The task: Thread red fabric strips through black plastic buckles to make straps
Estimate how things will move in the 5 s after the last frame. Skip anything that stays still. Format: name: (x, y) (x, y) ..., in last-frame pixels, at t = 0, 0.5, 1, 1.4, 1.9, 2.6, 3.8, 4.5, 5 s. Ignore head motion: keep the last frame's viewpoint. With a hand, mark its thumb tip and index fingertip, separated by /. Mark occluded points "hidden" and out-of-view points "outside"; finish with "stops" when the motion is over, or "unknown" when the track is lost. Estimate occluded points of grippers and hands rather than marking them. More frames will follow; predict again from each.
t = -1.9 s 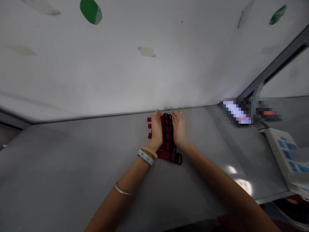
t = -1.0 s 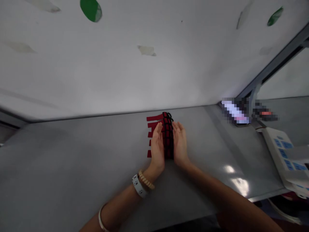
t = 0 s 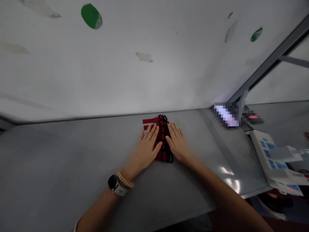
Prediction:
red fabric strip: (159, 157) (159, 157) (159, 157) (159, 157) (159, 157) (156, 157) (159, 151) (168, 151) (151, 146)
red fabric strip: (150, 146) (157, 146) stops
black slider buckle: (164, 156) (164, 156) (164, 156) (164, 156) (164, 156) (163, 157) (161, 151) (164, 159) (161, 147)
black D-ring buckle: (170, 158) (170, 158) (170, 158) (170, 158) (170, 158) (170, 156) hidden hidden (169, 148)
left hand: (162, 141)/(160, 127) (163, 167)/(158, 134) (164, 163)/(159, 134) unknown
right hand: (166, 135)/(168, 124) (169, 137)/(170, 125) (169, 136)/(169, 125) (170, 134)/(169, 125) (169, 134)/(169, 125) (163, 165)/(165, 154) (161, 159)/(164, 157) (172, 156)/(166, 158) (163, 155)/(162, 145)

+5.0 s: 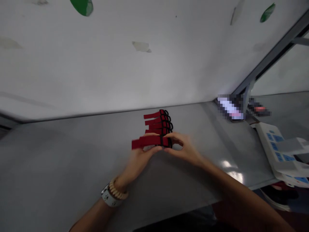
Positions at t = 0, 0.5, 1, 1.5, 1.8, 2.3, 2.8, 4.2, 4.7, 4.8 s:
red fabric strip: (152, 140) (153, 155) (159, 157) (168, 152) (172, 157) (164, 166) stops
red fabric strip: (153, 141) (153, 141) (153, 141) (153, 141) (153, 141) (155, 144) (156, 147) (172, 145) (148, 140) (158, 139)
black slider buckle: (161, 140) (116, 135) (115, 138) stops
black slider buckle: (165, 139) (165, 139) (165, 139) (165, 139) (165, 139) (163, 141) (164, 143) (163, 148) (162, 142) (149, 133)
black D-ring buckle: (170, 142) (168, 153) (171, 149) (194, 130) (184, 137) hidden hidden (183, 136) stops
left hand: (158, 143)/(156, 136) (118, 137)/(117, 133) (153, 156)/(160, 158) (156, 161)/(159, 160) (156, 162)/(165, 161) (154, 150)/(159, 143) (156, 146)/(156, 145) (168, 154)/(165, 143) (160, 143)/(157, 137) (150, 136)/(148, 130)
right hand: (164, 149)/(163, 140) (166, 160)/(162, 150) (166, 158)/(164, 147) (190, 135)/(190, 129) (181, 142)/(180, 133) (166, 147)/(168, 143) (164, 149)/(162, 139) (167, 143)/(167, 147) (162, 151)/(162, 142) (165, 149)/(164, 141)

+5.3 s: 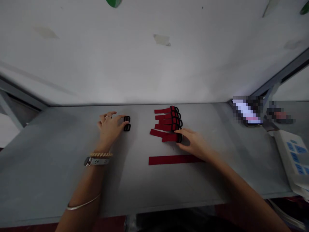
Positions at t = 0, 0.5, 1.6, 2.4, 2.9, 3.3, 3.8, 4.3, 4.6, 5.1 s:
red fabric strip: (165, 136) (164, 141) (181, 152) (173, 153) stops
red fabric strip: (164, 128) (164, 128) (164, 128) (166, 129) (165, 134) (167, 137) (167, 140) (171, 138) (176, 135) (161, 127)
black slider buckle: (174, 126) (174, 126) (174, 126) (171, 130) (172, 134) (172, 136) (171, 140) (174, 142) (176, 143) (169, 132)
black D-ring buckle: (179, 137) (176, 142) (204, 127) stops
black D-ring buckle: hidden hidden (179, 128) (176, 133) hidden hidden hidden hidden hidden (172, 141)
left hand: (128, 120)/(126, 116) (163, 141)/(171, 136) (173, 151)/(181, 150) (162, 134)/(167, 131) (163, 133)/(165, 132) (167, 136)/(168, 139) (170, 139)/(169, 140) (174, 143)/(173, 135) (178, 147)/(177, 137) (169, 136)/(168, 131)
right hand: (178, 142)/(173, 134) (173, 148)/(169, 137) (181, 130)/(179, 123) (171, 135)/(172, 128) (170, 139)/(167, 130) (170, 143)/(166, 133) (171, 144)/(175, 142) (177, 136)/(177, 140) (185, 135)/(183, 138) (170, 148)/(169, 131)

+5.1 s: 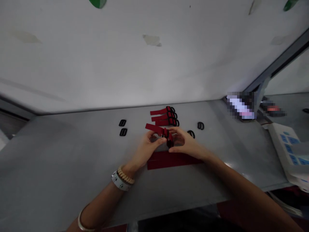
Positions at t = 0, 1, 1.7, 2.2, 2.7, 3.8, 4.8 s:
red fabric strip: (157, 130) (168, 134) (170, 136) (177, 130) (176, 142) (182, 147) (171, 149)
red fabric strip: (162, 123) (162, 123) (162, 123) (162, 123) (162, 123) (162, 123) (161, 135)
black slider buckle: (166, 133) (127, 141) (120, 143) stops
black slider buckle: (171, 121) (171, 121) (171, 121) (171, 121) (171, 121) (171, 121) (167, 133)
black D-ring buckle: (170, 143) (184, 133) (180, 134) (199, 119) (209, 120) (209, 123) (209, 123)
left hand: (166, 137)/(166, 132) (126, 144)/(128, 138) (161, 141)/(168, 138) (162, 141)/(169, 140) (162, 148)/(164, 150) (173, 162)/(177, 153) (158, 134)/(159, 132)
right hand: (168, 150)/(167, 132) (181, 137)/(178, 132) (177, 139)/(175, 132) (196, 125)/(197, 120) (204, 122)/(207, 116) (172, 124)/(172, 120) (167, 138)/(165, 131)

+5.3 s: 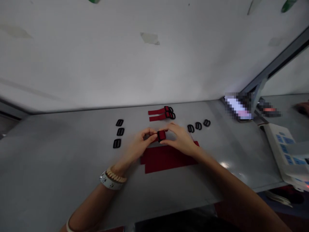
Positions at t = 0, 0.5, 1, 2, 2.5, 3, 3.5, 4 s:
red fabric strip: (162, 135) (158, 138) (154, 131) (158, 128) (159, 132) (160, 132) (159, 134) (164, 133)
black slider buckle: (159, 136) (162, 139) (164, 142) (147, 124) (148, 130) (151, 131) (129, 124) (128, 123)
black D-ring buckle: hidden hidden hidden (170, 131) (171, 134) (171, 133) (173, 133) (181, 126)
left hand: (158, 135)/(158, 137) (164, 142)/(161, 134) (164, 140)/(161, 134) (147, 127)/(146, 123) (149, 133)/(147, 128) (150, 133)/(150, 129) (130, 125)/(130, 122) (147, 136)/(155, 135)
right hand: (160, 143)/(159, 133) (162, 136)/(163, 138) (159, 140)/(157, 131) (166, 135)/(165, 128) (168, 139)/(166, 131) (169, 138)/(167, 130) (171, 138)/(169, 130) (177, 130)/(177, 124)

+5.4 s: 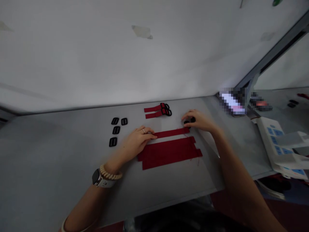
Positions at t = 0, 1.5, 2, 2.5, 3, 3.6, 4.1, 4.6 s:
red fabric strip: (167, 134) (160, 144) stops
red fabric strip: (154, 115) (151, 131) (155, 135) (152, 134) (155, 123) (150, 123) (152, 129) (152, 128)
black slider buckle: (164, 111) (157, 130) (153, 134) (155, 135) (157, 136) (146, 123) (148, 130) (123, 129)
black D-ring buckle: (188, 121) (193, 116) stops
black D-ring buckle: (169, 113) hidden hidden hidden hidden (164, 127) (166, 127) (168, 127)
left hand: (150, 137)/(158, 139) (150, 132)/(148, 138) (152, 134)/(152, 140) (157, 137)/(155, 130) (160, 139)/(156, 131) (144, 126)/(143, 122) (148, 134)/(144, 127) (122, 130)/(122, 125)
right hand: (184, 125)/(182, 122) (155, 136)/(152, 128) (154, 141)/(156, 135) (154, 134)/(156, 135) (157, 129)/(155, 130) (157, 133)/(156, 126) (160, 132)/(159, 126) (167, 132)/(163, 125)

